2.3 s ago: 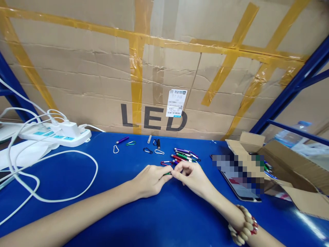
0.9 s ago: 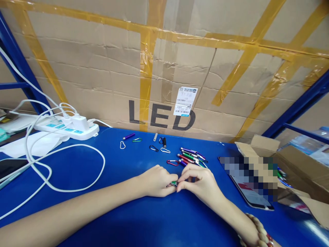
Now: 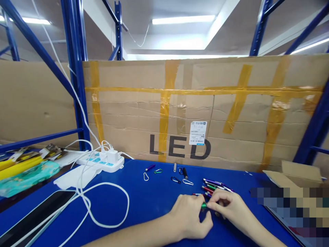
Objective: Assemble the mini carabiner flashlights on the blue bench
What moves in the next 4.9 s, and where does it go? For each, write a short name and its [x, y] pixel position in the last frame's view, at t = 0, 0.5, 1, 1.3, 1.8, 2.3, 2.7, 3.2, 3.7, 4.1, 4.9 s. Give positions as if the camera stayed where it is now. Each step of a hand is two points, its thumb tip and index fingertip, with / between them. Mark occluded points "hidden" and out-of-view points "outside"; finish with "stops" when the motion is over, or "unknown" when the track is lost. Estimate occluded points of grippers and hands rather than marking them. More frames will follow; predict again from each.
green mini flashlight with metal ring: [204, 205] [205, 208] [204, 204] [207, 204] [205, 196] [210, 200] [210, 199] [214, 211] [211, 206] [211, 206] [206, 201]
left hand: [209, 216]/[203, 210] [207, 214]/[206, 212] [203, 205]/[201, 209] [209, 207]/[205, 205] [204, 199]/[206, 201] [207, 202]/[210, 204] [208, 202]/[211, 204] [209, 212]/[212, 217] [208, 207]/[213, 210] [209, 208]/[219, 209] [208, 203]/[210, 204]
right hand: [205, 202]/[210, 208] [207, 206]/[211, 210] [208, 202]/[206, 204] [209, 201]/[211, 207] [214, 191]/[213, 195] [216, 196]/[216, 199] [217, 197]/[216, 201] [218, 212]/[219, 213] [215, 209]/[220, 217] [213, 205]/[218, 212] [218, 188]/[222, 202]

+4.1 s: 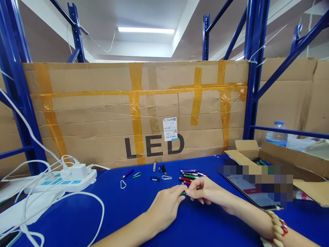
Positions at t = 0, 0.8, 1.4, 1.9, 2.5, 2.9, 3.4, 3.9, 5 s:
left hand: [183, 196]/[191, 194] [182, 191]/[184, 192] [185, 196]/[186, 197] [185, 196]/[186, 196] [186, 196]/[187, 198] [184, 197]/[187, 198] [183, 196]/[184, 203] [183, 197]/[186, 200] [183, 196]/[185, 191]
right hand: [183, 191]/[190, 197] [185, 173]/[192, 186] [192, 172]/[204, 186] [190, 177]/[204, 193] [189, 177]/[204, 194] [187, 182]/[181, 181] [182, 191]/[177, 185] [181, 186]/[178, 188] [185, 192]/[182, 190]

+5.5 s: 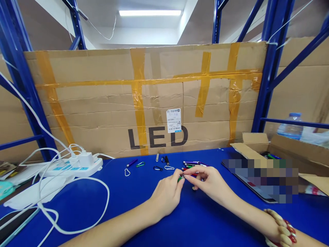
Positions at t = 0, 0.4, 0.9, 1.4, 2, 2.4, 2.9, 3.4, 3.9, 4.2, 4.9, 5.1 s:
green mini flashlight with metal ring: [180, 178] [181, 178] [184, 181] [185, 185] [185, 182] [183, 180] [183, 180] [184, 179] [186, 184] stops
left hand: [183, 179]/[185, 179] [183, 179]/[185, 179] [184, 184]/[188, 186] [186, 187]/[190, 187] [185, 185]/[192, 183] [183, 184]/[189, 179] [183, 183]/[187, 181] [185, 182]/[190, 179] [187, 186]/[194, 186] [185, 187]/[192, 188] stops
right hand: [185, 175]/[183, 175] [185, 176]/[184, 176] [185, 178]/[187, 180] [187, 185]/[190, 187] [186, 183]/[191, 188] [183, 180]/[188, 184] [183, 180]/[189, 179] [186, 178]/[188, 177] [187, 185]/[191, 184] [188, 188]/[191, 188] [184, 182]/[190, 186] [183, 180]/[191, 187]

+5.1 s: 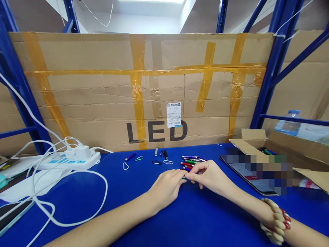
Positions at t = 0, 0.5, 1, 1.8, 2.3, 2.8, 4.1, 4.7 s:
left hand: [185, 179]/[191, 181] [186, 179]/[190, 181] [185, 181]/[187, 182] [184, 181]/[184, 179] [182, 178]/[183, 177] [182, 178]/[182, 177] [184, 179]/[184, 179] [186, 183]/[184, 179]
right hand: [183, 173]/[190, 181] [185, 172]/[192, 182] [184, 171]/[192, 180] [186, 176]/[185, 175] [186, 176]/[184, 173] [185, 173]/[184, 172] [186, 175]/[185, 174] [186, 177]/[188, 182]

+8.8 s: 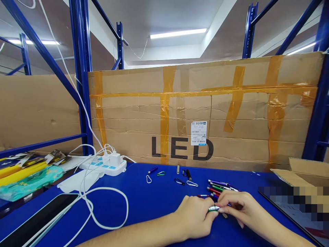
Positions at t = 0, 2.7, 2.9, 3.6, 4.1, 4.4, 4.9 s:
green mini flashlight with metal ring: [213, 209] [215, 205] [212, 201] [210, 202] [214, 200] stops
left hand: [216, 215]/[213, 211] [218, 207]/[221, 205] [214, 204]/[216, 200] [214, 204]/[216, 202] [215, 204]/[220, 198] [214, 202]/[218, 199] [213, 201]/[216, 200]

